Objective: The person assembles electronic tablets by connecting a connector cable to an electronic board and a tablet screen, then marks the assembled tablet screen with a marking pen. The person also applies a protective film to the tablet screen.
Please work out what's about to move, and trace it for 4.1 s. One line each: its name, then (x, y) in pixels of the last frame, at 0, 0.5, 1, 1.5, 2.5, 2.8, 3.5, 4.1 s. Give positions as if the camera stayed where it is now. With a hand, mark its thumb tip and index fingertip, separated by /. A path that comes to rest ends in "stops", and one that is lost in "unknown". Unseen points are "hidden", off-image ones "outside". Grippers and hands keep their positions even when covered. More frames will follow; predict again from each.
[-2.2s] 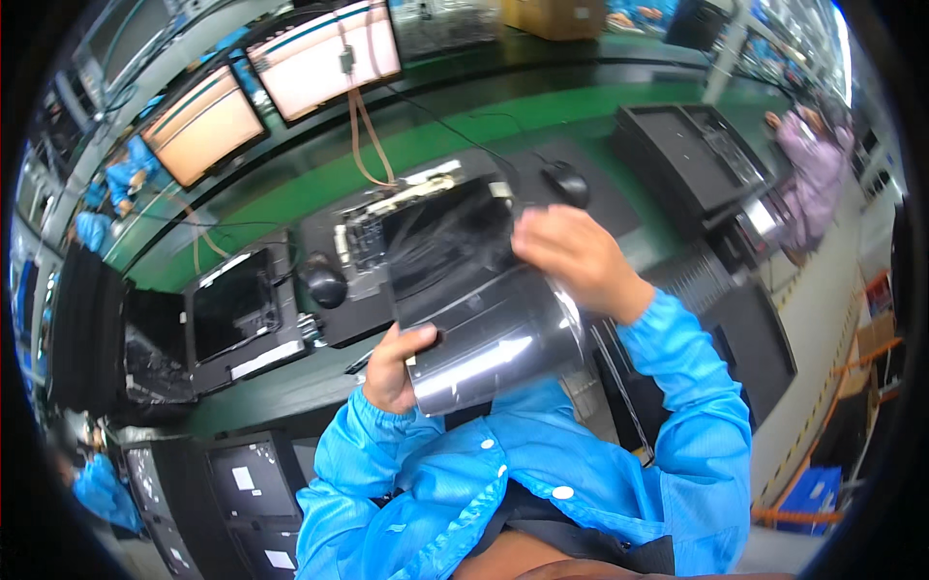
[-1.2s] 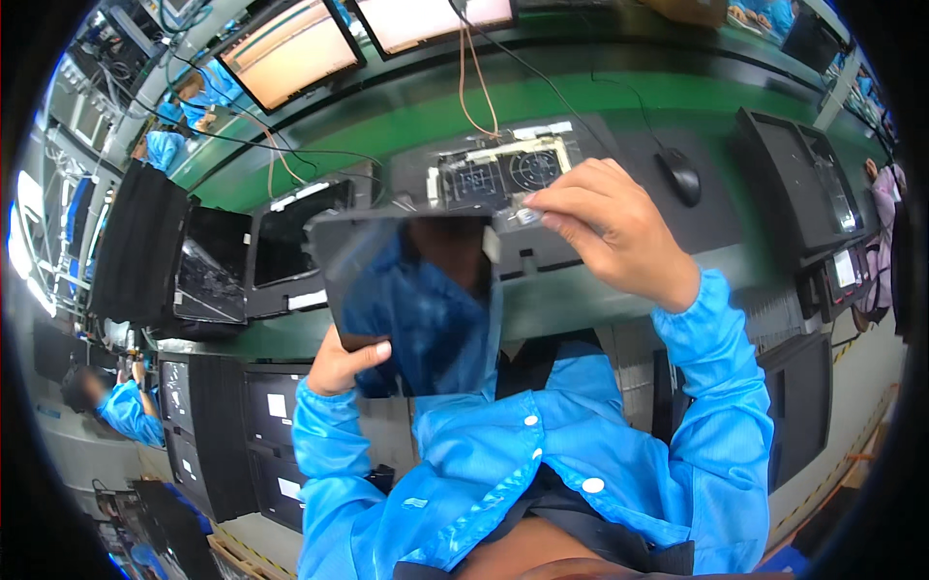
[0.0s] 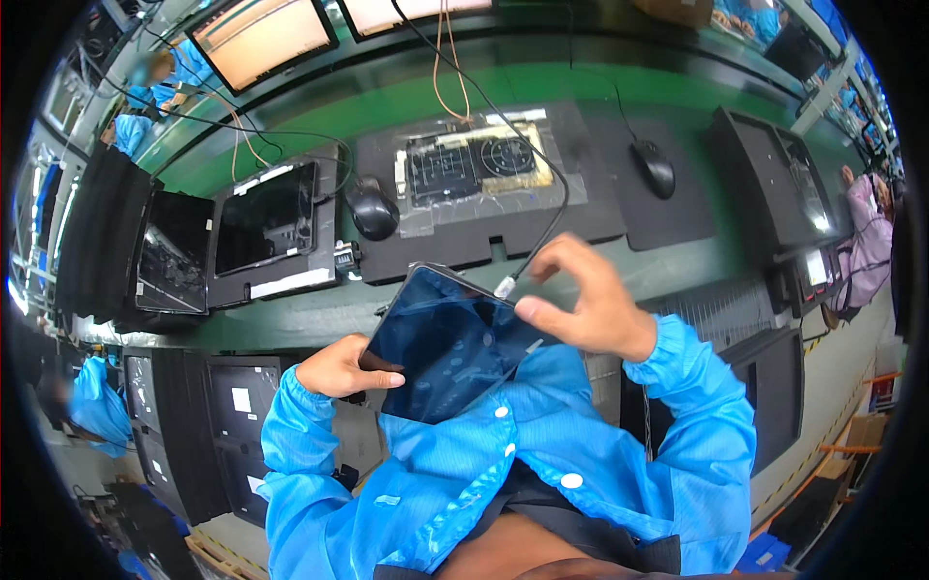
black tablet in clear film: (447, 342) (503, 163) (495, 174) (493, 174) (481, 176) stops
black marking pen: (425, 297) (425, 297) (425, 297) (425, 297) (425, 297) (425, 297) (300, 459) (303, 474)
black cable with white connector: (505, 287) (605, 136) (583, 158) stops
left hand: (404, 385)/(406, 367) (400, 204)/(369, 156) (454, 244)/(425, 184) (454, 244)/(428, 188) (442, 242)/(408, 191) (304, 313)/(291, 295) (275, 505)/(264, 504) (277, 503)/(266, 503)
right hand: (521, 317)/(520, 288) (587, 156)/(569, 154) (573, 225)/(581, 183) (567, 216)/(573, 175) (562, 216)/(569, 183) (443, 313)/(428, 299) (282, 482)/(277, 477) (286, 496)/(282, 492)

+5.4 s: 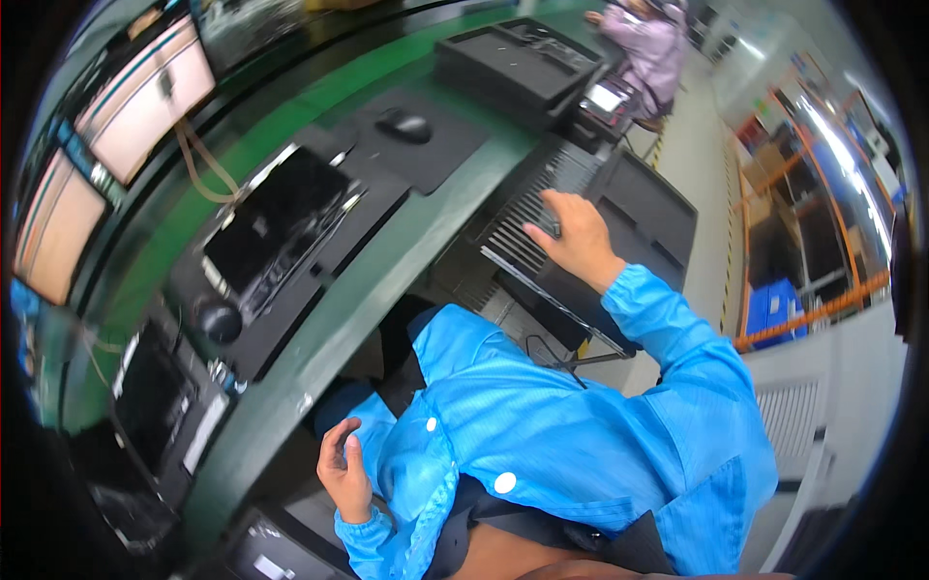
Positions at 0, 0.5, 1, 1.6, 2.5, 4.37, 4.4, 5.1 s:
black tablet in clear film: (152, 399) (152, 399) (152, 399) (152, 399) (152, 399) (278, 574) stops
black marking pen: (552, 225) (585, 242) (303, 379) (259, 527) (285, 370) (284, 359) stops
black two-compartment foam tray: (639, 232) (642, 186) (158, 531) outside outside stops
left hand: (354, 442)/(349, 426) (379, 403)/(378, 379) (311, 558)/(266, 535) outside/(345, 549) (218, 417)/(171, 409) outside outside outside
right hand: (532, 231)/(546, 199) (571, 234)/(587, 211) (331, 393)/(325, 410) (288, 520)/(275, 532) (307, 370)/(290, 364) (221, 336)/(198, 313) (221, 335)/(198, 312) (201, 355)/(177, 320)

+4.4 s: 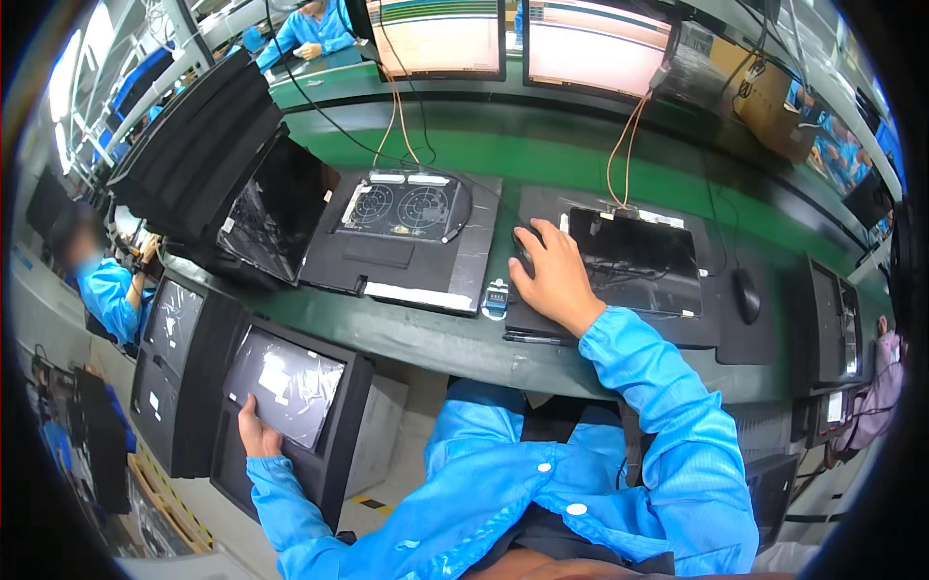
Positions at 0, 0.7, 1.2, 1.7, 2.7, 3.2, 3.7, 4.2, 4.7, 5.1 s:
black tablet in clear film: (849, 328) (849, 328) (849, 328) (849, 328) (846, 306) (857, 263) (345, 306) (337, 298) (352, 301) (359, 300)
black cable with small connector: (449, 239) (449, 239) (449, 239) (449, 239) (449, 239) (449, 239) (457, 235) (417, 261) (431, 282) (446, 288)
left hand: (249, 397)/(261, 388) (232, 384)/(234, 380) (304, 349)/(331, 335) (589, 384)/(596, 379) (612, 413)/(617, 403) (678, 383)/(689, 329) (335, 345)/(337, 320) (308, 344)/(309, 321) (322, 344)/(324, 316) (332, 340)/(330, 309)
right hand: (517, 267)/(521, 235) (494, 262)/(509, 222) (780, 427)/(790, 425) (761, 497)/(774, 487) (846, 332)/(853, 316) (866, 311)/(872, 298) (472, 243)/(469, 219) (436, 278)/(432, 257) (450, 297)/(442, 277) (457, 301)/(453, 284)

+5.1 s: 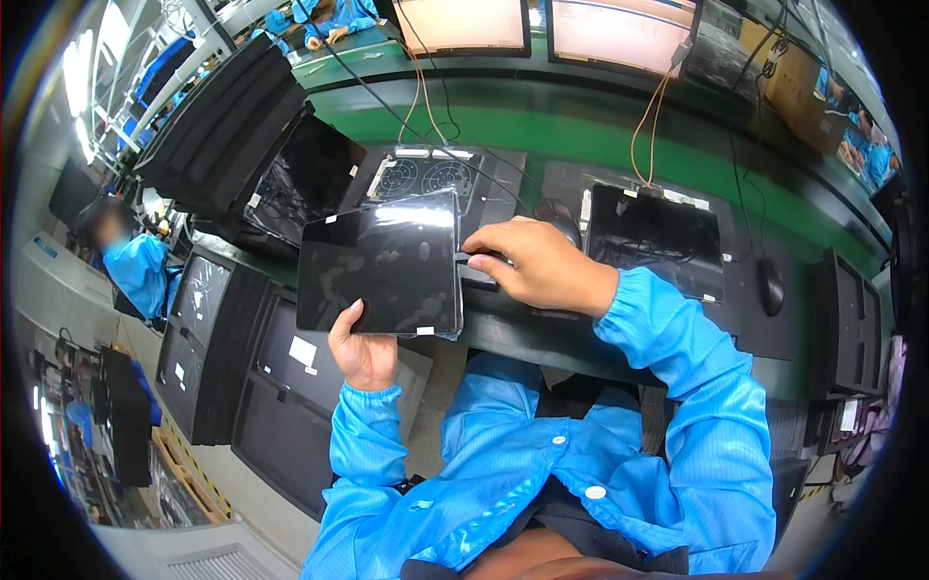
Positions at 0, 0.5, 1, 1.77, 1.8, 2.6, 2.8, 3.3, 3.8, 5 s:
black tablet in clear film: (382, 270) (421, 201) (434, 196) (425, 197) stops
black marking pen: (559, 316) (559, 316) (559, 316) (559, 316) (559, 316) (559, 316) (553, 331) (354, 376) (356, 371) (655, 327)
black cable with small connector: (464, 258) (497, 208) stops
left hand: (355, 308)/(353, 279) (404, 209)/(410, 197) (400, 212)/(365, 186) (578, 328)/(580, 314) (597, 346)/(598, 337) (383, 375)/(366, 356) (343, 408)/(310, 382) (339, 403)/(314, 379) unknown
right hand: (476, 271)/(472, 255) (472, 258)/(491, 198) (484, 257)/(498, 208) (737, 291)/(748, 267) (741, 291)/(753, 267) (595, 340)/(590, 317) (590, 337)/(573, 318) (332, 385)/(324, 374) (331, 379)/(332, 373) (678, 324)/(685, 309)

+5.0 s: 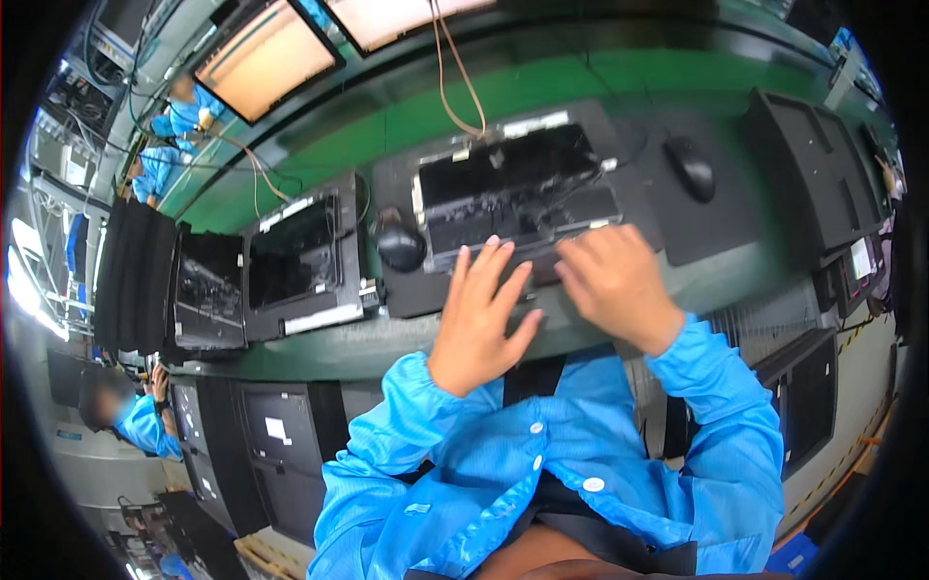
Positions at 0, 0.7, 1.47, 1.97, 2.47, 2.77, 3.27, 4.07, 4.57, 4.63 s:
black tablet in clear film: (515, 188) (520, 191) (227, 385) (299, 511) (287, 504) stops
black tablet in clear film: hidden hidden hidden hidden hidden (826, 409) (816, 394) (844, 360) (478, 310) (453, 325)
black marking pen: (549, 283) hidden hidden (484, 302) stops
left hand: (530, 318)/(529, 269) (570, 267)/(528, 205) (234, 431)/(235, 412) (292, 528)/(297, 519) (258, 503)/(243, 499) (392, 363)/(390, 351) (550, 331)/(554, 324) (549, 338)/(570, 329) (414, 311)/(451, 284) (403, 331)/(429, 296)
right hand: (571, 270)/(569, 251) (621, 189)/(611, 168) (671, 147)/(675, 132) (589, 169)/(577, 140) (548, 318)/(551, 289) (789, 347)/(802, 334) (777, 432)/(810, 390) (832, 408)/(844, 395) (598, 266)/(592, 241) (614, 200)/(621, 176)

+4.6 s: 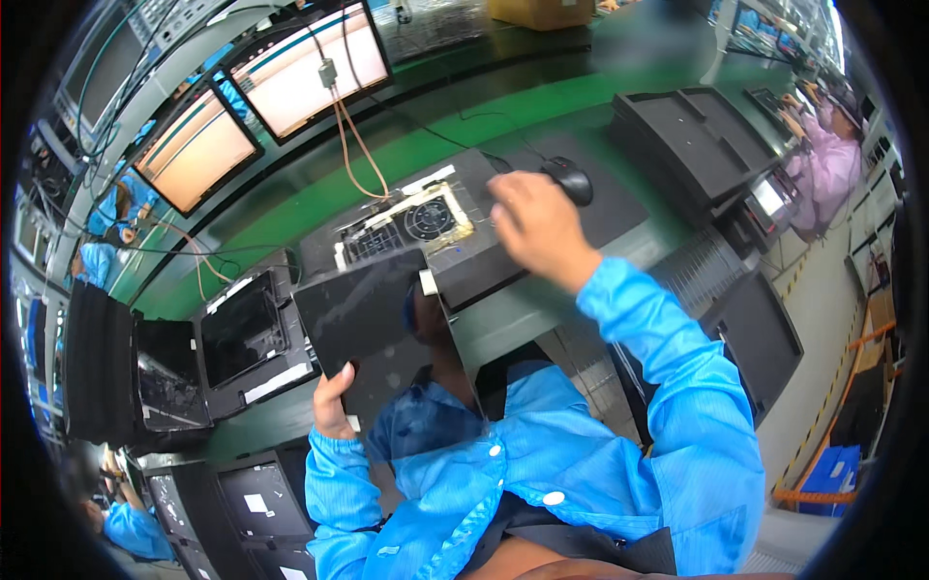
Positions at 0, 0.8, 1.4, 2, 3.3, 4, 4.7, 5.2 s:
black tablet in clear film: (389, 355) (453, 401) (457, 402) (443, 233) (415, 238) stops
black marking pen: (413, 337) (413, 337) (413, 337) (413, 337) (413, 337) (412, 355) (309, 571) (308, 563)
black cable with white connector: (504, 198) (443, 341) (453, 336) (522, 165) (478, 202) hidden hidden hidden
left hand: (349, 373)/(366, 342) (432, 438)/(433, 400) (436, 429)/(439, 409) (380, 308)/(331, 257) (417, 351)/(401, 324) (314, 484)/(314, 478) (295, 575)/outside (294, 574)/(281, 579)
right hand: (499, 223)/(501, 203) (445, 330)/(439, 330) (452, 343)/(453, 337) (521, 169)/(509, 183) (446, 337)/(438, 319) (440, 340)/(426, 328) (316, 579)/(312, 578) (311, 574)/(309, 572)

